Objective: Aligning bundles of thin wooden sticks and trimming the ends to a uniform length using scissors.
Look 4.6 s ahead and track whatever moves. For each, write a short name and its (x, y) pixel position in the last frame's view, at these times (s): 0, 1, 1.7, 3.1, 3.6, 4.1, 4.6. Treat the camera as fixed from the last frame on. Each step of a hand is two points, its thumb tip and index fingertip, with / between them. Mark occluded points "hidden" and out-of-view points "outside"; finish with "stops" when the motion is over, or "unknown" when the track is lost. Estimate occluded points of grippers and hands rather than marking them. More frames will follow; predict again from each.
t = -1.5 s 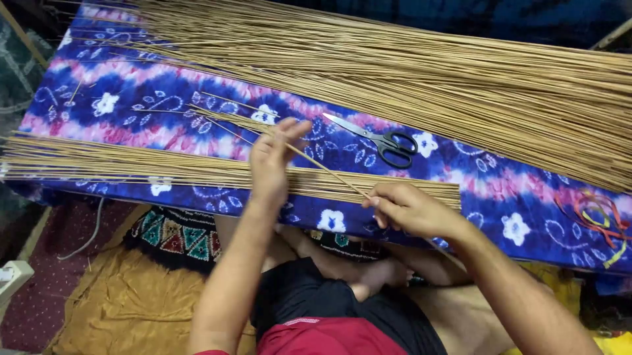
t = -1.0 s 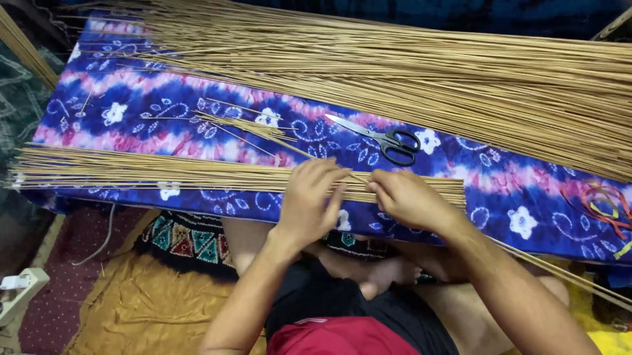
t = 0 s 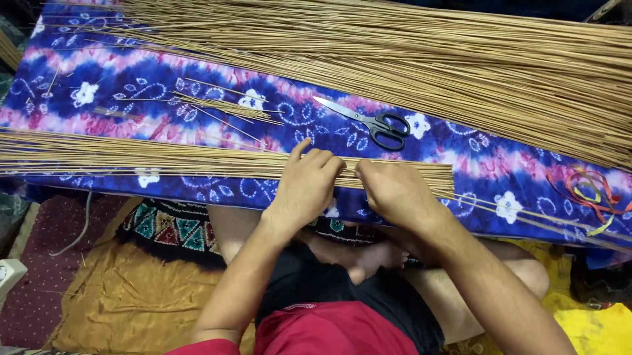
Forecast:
thin wooden stick: (351, 174) (269, 152) (237, 150) (242, 151) hidden hidden hidden
left hand: (338, 170)/(340, 168) (293, 159)/(294, 157) (324, 161)/(325, 163) (332, 173)/(335, 167) (336, 171)/(338, 163) (335, 174)/(338, 169) (264, 141)/(261, 140)
right hand: (366, 177)/(367, 179) (410, 169)/(418, 174) (455, 170)/(446, 166) (455, 179)/(459, 169) (461, 178)/(459, 170) (460, 171)/(461, 164) (375, 116)/(375, 110)

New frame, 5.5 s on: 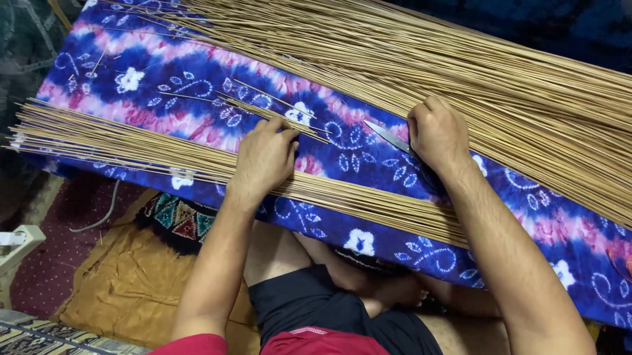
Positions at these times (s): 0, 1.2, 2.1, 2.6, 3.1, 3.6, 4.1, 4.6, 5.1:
thin wooden stick: (395, 113) (412, 206) (343, 186) (304, 178) (295, 168) (288, 168) (282, 171) (288, 176) (297, 179)
left hand: (294, 145)/(296, 138) (388, 204)/(391, 208) (367, 194)/(371, 198) (410, 217)/(411, 220) (426, 202)/(419, 204) (404, 208)/(406, 202) (406, 210)/(409, 203) (411, 213)/(419, 207) (423, 219)/(426, 214)
right hand: (412, 121)/(416, 119) (436, 215)/(435, 211) (481, 221)/(482, 218) (457, 224)/(456, 221) (516, 234)/(512, 226) (511, 231)/(511, 226) (509, 235)/(508, 231) (520, 242)/(522, 235) (537, 240)/(545, 231)

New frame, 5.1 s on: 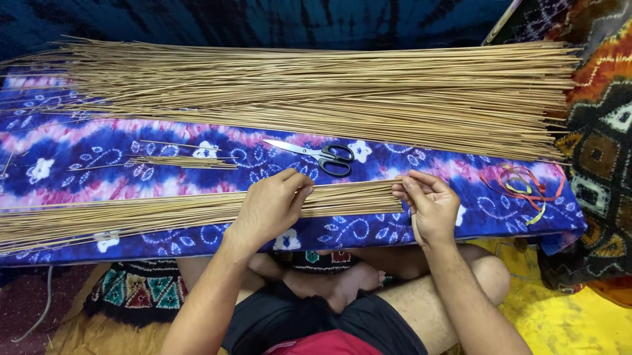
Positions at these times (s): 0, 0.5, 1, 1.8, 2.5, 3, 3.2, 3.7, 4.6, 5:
thin wooden stick: (193, 194) (206, 193) (211, 196) (214, 203) (214, 194) (240, 192) (255, 195) (303, 203) (335, 209) (360, 214)
left hand: (306, 193)/(308, 187) (313, 189)/(317, 187) (317, 192)/(323, 190) (335, 204)/(333, 207) (304, 194)/(303, 195) (291, 191)/(291, 193) (307, 198)/(304, 199) (313, 201)/(313, 201) (290, 199)/(290, 200) (299, 203)/(296, 203)
right hand: (408, 182)/(411, 173) (417, 181)/(423, 165) (419, 185)/(427, 167) (349, 211)/(339, 196) (350, 201)/(339, 195) (352, 200)/(342, 193) (338, 207)/(326, 198) (342, 213)/(336, 209) (354, 213)/(350, 213) (349, 214)/(345, 215)

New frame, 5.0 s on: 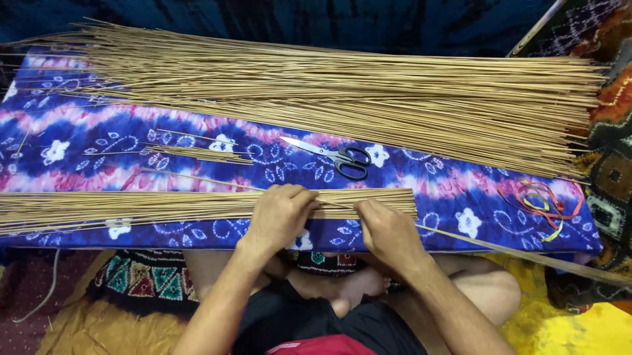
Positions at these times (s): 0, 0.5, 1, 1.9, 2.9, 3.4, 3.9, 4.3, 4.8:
black-handled scissors: (331, 155) (331, 155) (331, 155) (331, 155) (331, 155) (331, 155) (328, 154) (328, 157) (303, 164)
thin wooden stick: (375, 215) (377, 220) (391, 232) (408, 230) (382, 229) (377, 247) (347, 236) (344, 236) (336, 230)
left hand: (315, 201)/(313, 201) (317, 204)/(315, 202) (319, 203)/(321, 201) (296, 190)/(298, 194) (292, 189)/(294, 192) (276, 178)/(285, 164) (267, 189)/(272, 172) (272, 187)/(276, 171) (273, 184)/(279, 174)
right hand: (364, 215)/(360, 216) (357, 217)/(350, 213) (348, 217)/(342, 212) (363, 215)/(355, 209) (345, 210)/(339, 207) (339, 216)/(333, 216) (354, 168)/(353, 156) (347, 176)/(351, 161) (315, 188)/(347, 171)

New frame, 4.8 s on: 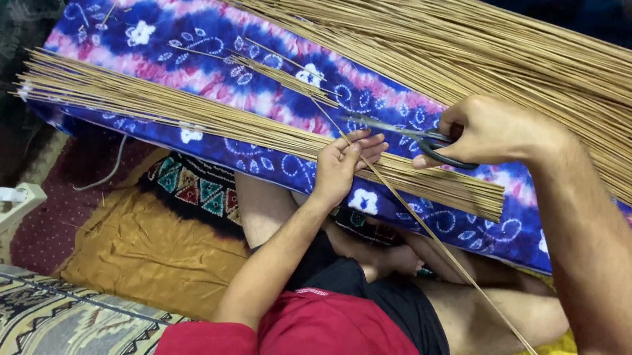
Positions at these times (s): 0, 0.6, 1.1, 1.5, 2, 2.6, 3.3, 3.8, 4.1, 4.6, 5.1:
black-handled scissors: (413, 134) (392, 134) (376, 134) (375, 134) (377, 135) (413, 111) (414, 122) stops
thin wooden stick: (413, 214) (410, 214) (412, 215) (412, 216) (414, 219) (437, 244) (447, 232) (490, 234) (464, 225) (427, 186) (392, 161)
left hand: (358, 144)/(368, 135) (359, 142)/(373, 141) (362, 149)/(373, 143) (364, 149)/(374, 143) (365, 150)/(375, 145) (365, 151)/(376, 140) (333, 124)/(341, 111) (352, 145)/(350, 159) (387, 177)/(383, 175) (346, 156)/(344, 150) (351, 144)/(349, 144)
right hand: (418, 165)/(459, 157) (413, 152)/(447, 144) (394, 156)/(429, 138) (404, 152)/(432, 135) (407, 148)/(436, 136) (437, 130)/(448, 119) (395, 184)/(387, 187) (424, 184)/(420, 188) (405, 187)/(397, 189) (429, 190)/(425, 190) (451, 192)/(449, 195)

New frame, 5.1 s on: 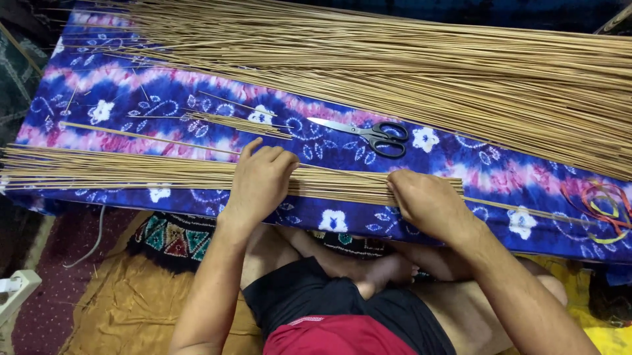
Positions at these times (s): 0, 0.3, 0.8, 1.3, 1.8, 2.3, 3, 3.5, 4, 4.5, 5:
thin wooden stick: (336, 172) (332, 180) (280, 170) (251, 166) (234, 164) (238, 165) (233, 165) hidden hidden hidden hidden
left hand: (294, 165)/(292, 165) (343, 187)/(340, 185) (313, 183)/(312, 180) (320, 176)/(320, 179) (313, 177)/(315, 180) (314, 177)/(314, 180) (308, 183)/(308, 182) (311, 181)/(314, 175) stops
right hand: (396, 188)/(397, 191) (373, 192)/(373, 194) (404, 191)/(405, 191) (442, 188)/(439, 184) (465, 190)/(460, 182) (465, 193)/(460, 187) (462, 191)/(463, 184) (467, 190)/(466, 182) stops

